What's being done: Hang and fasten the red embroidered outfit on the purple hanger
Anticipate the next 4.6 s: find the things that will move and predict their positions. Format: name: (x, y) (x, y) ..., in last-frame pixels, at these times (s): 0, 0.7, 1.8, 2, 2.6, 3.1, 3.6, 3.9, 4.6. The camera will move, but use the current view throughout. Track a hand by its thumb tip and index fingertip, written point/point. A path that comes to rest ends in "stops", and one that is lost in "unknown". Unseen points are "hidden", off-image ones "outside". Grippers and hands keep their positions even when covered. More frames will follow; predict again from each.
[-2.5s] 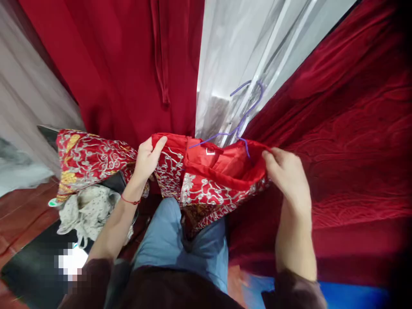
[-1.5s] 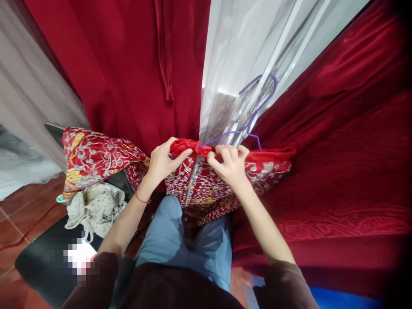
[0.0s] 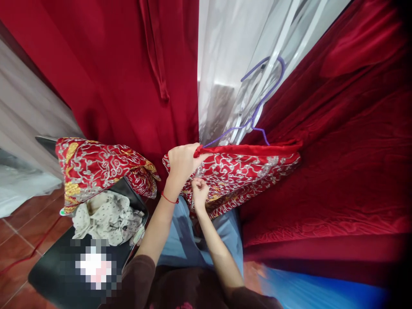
red embroidered skirt: (227, 176) (230, 176) (232, 175) (231, 175) (228, 173) (231, 174) (228, 174) (235, 176) (230, 174)
left hand: (212, 152)/(198, 155) (212, 155)/(198, 158) (213, 153)/(198, 157) (213, 154)/(199, 157) (191, 193)/(189, 192) (194, 192)/(198, 193) (191, 190)/(193, 188) (192, 188)/(193, 192) unknown
right hand: (193, 179)/(193, 181) (196, 191)/(194, 194) (197, 193)/(195, 195) (197, 192)/(195, 195) (196, 190)/(194, 193) (199, 180)/(196, 184) (194, 159)/(193, 166) (187, 125)/(195, 130) (202, 211)/(201, 212)

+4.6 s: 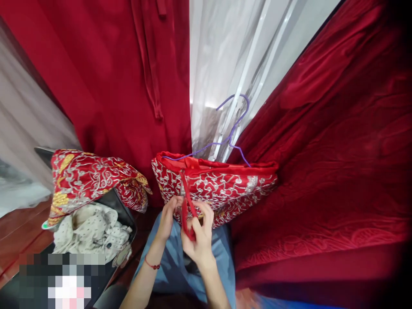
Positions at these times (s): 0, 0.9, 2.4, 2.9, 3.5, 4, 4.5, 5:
right hand: (187, 223)/(185, 224) (182, 245)/(173, 238) (196, 230)/(194, 228) (197, 223)/(197, 224) (190, 229)/(183, 225) unknown

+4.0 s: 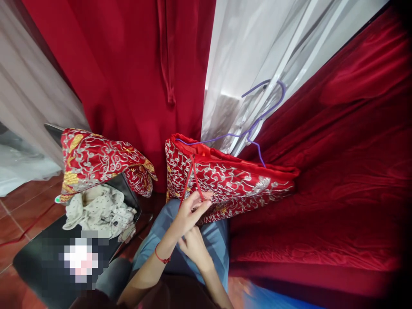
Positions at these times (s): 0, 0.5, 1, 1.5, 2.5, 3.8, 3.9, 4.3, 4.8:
red embroidered skirt: (223, 180) (222, 177) (221, 177) (216, 176) (219, 177) (217, 180) (216, 182) (218, 180) (220, 181)
left hand: (211, 201)/(211, 197) (185, 189)/(185, 191) (187, 189)/(184, 188) (178, 188)/(181, 190) (181, 192)/(188, 190) (154, 179)/(152, 179) (149, 178)/(148, 178) (176, 175)/(175, 167) (191, 164)/(192, 160)

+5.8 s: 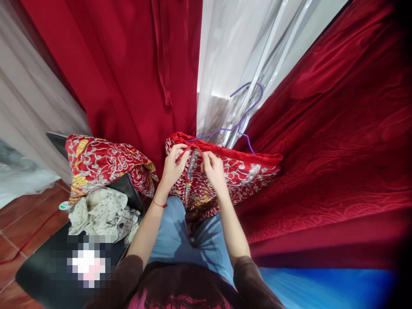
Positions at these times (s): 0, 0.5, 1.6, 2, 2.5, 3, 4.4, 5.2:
left hand: (188, 154)/(188, 150) (174, 144)/(176, 146) (195, 159)/(193, 161) (190, 153)/(191, 157) (177, 144)/(179, 146) (169, 143)/(171, 144) (176, 141)/(171, 131) (169, 153)/(163, 147)
right hand: (203, 154)/(198, 158) (199, 160)/(192, 158) (193, 159)/(189, 155) (197, 155)/(195, 155) (209, 152)/(207, 151) (213, 155)/(212, 154) (261, 169)/(276, 157) (252, 171)/(273, 161)

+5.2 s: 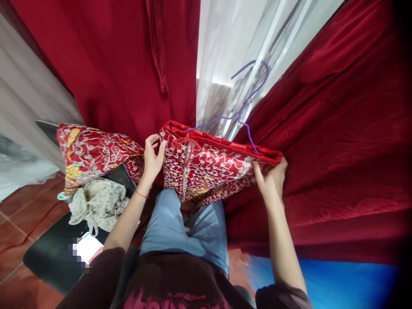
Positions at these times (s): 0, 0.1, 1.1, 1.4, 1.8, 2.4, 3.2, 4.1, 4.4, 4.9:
red embroidered skirt: (212, 167) (214, 167) (224, 166) (224, 166) (224, 166) (214, 176) stops
red and gold embroidered jacket: (97, 155) (97, 155) (170, 183) (173, 174) (170, 175) (138, 147) (169, 134) (181, 136) (180, 118) (173, 123)
left hand: (166, 144)/(159, 137) (150, 151)/(154, 149) (190, 193)/(187, 198) (163, 174)/(156, 182) (155, 137)/(152, 142) (143, 100)/(126, 95) (204, 107)/(187, 113) (180, 125)/(176, 112) (176, 88)/(171, 79) (152, 108)/(149, 106)
right hand: (253, 163)/(276, 153) (252, 166)/(282, 155) (165, 172)/(166, 173) (189, 154)/(190, 159) (165, 155)/(177, 158) (158, 157)/(178, 154) (239, 132)/(238, 139) (230, 133)/(236, 141) (234, 125)/(235, 134) (236, 123)/(238, 133)

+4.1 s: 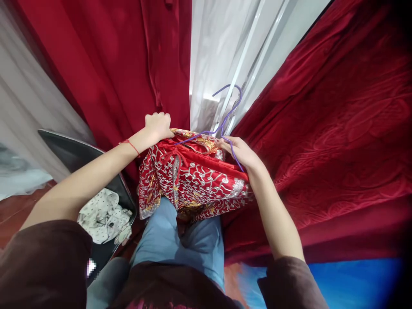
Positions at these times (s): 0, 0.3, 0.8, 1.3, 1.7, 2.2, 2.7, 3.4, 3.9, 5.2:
red and gold embroidered jacket: (174, 144) (173, 128) (167, 133) (147, 128) (181, 139) (184, 140) (184, 142) (184, 143) (177, 128) (156, 146)
left hand: (173, 135)/(169, 123) (169, 103)/(166, 95) (148, 119)/(146, 117) (115, 76)/(120, 92) (162, 126)/(164, 131) (179, 147)/(175, 147) (178, 143)/(173, 148) (181, 144)/(178, 145) (161, 113)/(160, 105) (142, 142)/(130, 131)
right hand: (215, 142)/(222, 150) (217, 135)/(221, 143) (220, 133)/(223, 142) (217, 135)/(221, 144) (218, 136)/(223, 145) (218, 137)/(218, 144) stops

